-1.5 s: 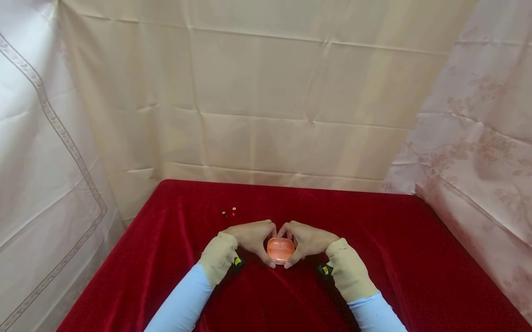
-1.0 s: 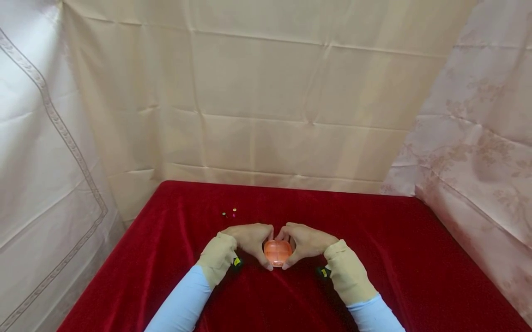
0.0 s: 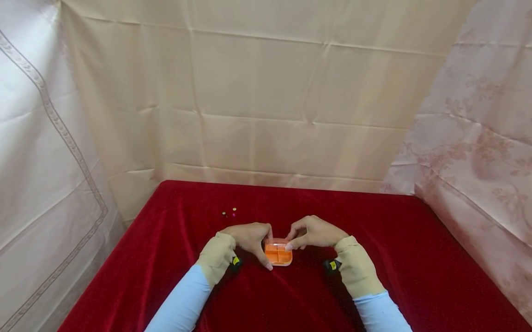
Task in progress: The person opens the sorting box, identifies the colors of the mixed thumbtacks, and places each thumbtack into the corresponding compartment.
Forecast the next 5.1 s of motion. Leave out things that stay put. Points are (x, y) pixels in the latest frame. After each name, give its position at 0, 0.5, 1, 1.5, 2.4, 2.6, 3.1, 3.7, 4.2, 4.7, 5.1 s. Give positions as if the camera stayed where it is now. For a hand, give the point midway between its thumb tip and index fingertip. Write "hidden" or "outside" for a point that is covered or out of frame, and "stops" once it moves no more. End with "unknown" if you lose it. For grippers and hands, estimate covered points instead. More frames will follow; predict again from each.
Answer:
left hand: (271, 255) (271, 254) (272, 255) (272, 254) (275, 256) (274, 257) (273, 256) (272, 255) (251, 223) (224, 210) (225, 213)
right hand: (287, 246) (287, 245) (288, 243) (289, 239) (290, 232) (290, 231) (290, 231) (294, 233) (297, 263) stops

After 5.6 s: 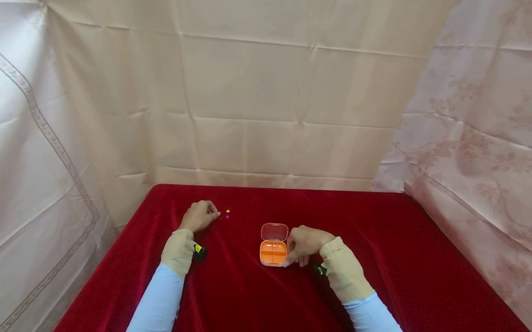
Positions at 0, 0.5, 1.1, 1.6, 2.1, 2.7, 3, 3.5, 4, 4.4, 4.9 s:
green thumbtack: (219, 213) (218, 213) (216, 210) (217, 199) (211, 197) (213, 197) (216, 199) (220, 202) (224, 205) stops
left hand: (219, 215) (216, 215) (216, 213) (218, 202) (210, 198) (213, 201) (215, 202) (220, 204) (223, 208) stops

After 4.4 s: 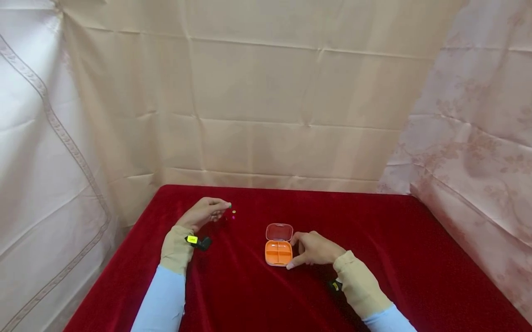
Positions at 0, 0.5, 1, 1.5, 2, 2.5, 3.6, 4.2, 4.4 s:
green thumbtack: (230, 206) (232, 206) (233, 206) (235, 206) (237, 208) (239, 209) (247, 214) stops
left hand: (230, 209) (231, 208) (233, 208) (234, 209) (236, 211) (238, 212) (245, 215) stops

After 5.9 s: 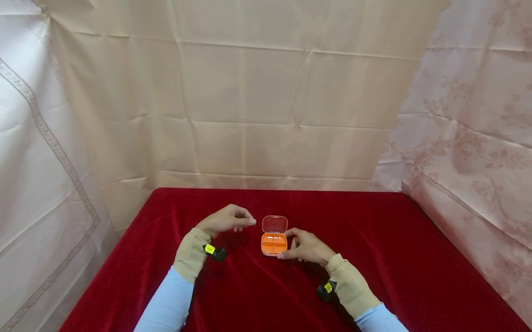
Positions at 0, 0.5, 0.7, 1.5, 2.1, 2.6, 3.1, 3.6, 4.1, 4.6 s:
green thumbtack: (254, 223) (258, 225) (259, 226) (265, 229) (271, 232) (274, 235) hidden hidden hidden hidden
left hand: (255, 223) (258, 225) (259, 226) (265, 229) (270, 232) (273, 234) (279, 239) (283, 242) (283, 247) (273, 235)

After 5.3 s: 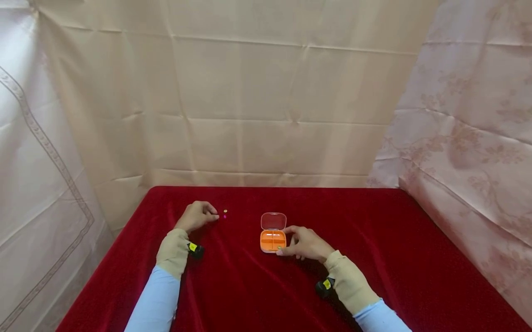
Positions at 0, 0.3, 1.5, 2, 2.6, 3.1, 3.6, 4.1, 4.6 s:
black thumbtack: (218, 219) (218, 219) (216, 217) (215, 212) (217, 200) (217, 198) (218, 197) (223, 199) (228, 201)
left hand: (218, 216) (217, 217) (216, 216) (214, 213) (219, 204) (218, 202) (218, 202) (222, 203) (227, 205)

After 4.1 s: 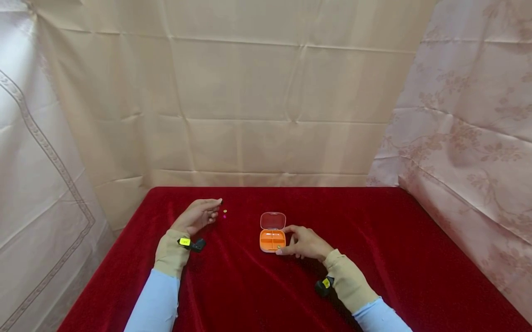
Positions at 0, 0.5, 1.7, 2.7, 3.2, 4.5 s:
black thumbtack: (222, 199) (227, 201) (236, 205) (244, 210) (251, 216) (265, 230)
left hand: (222, 203) (226, 205) (236, 209) (243, 213) (250, 217) (263, 229)

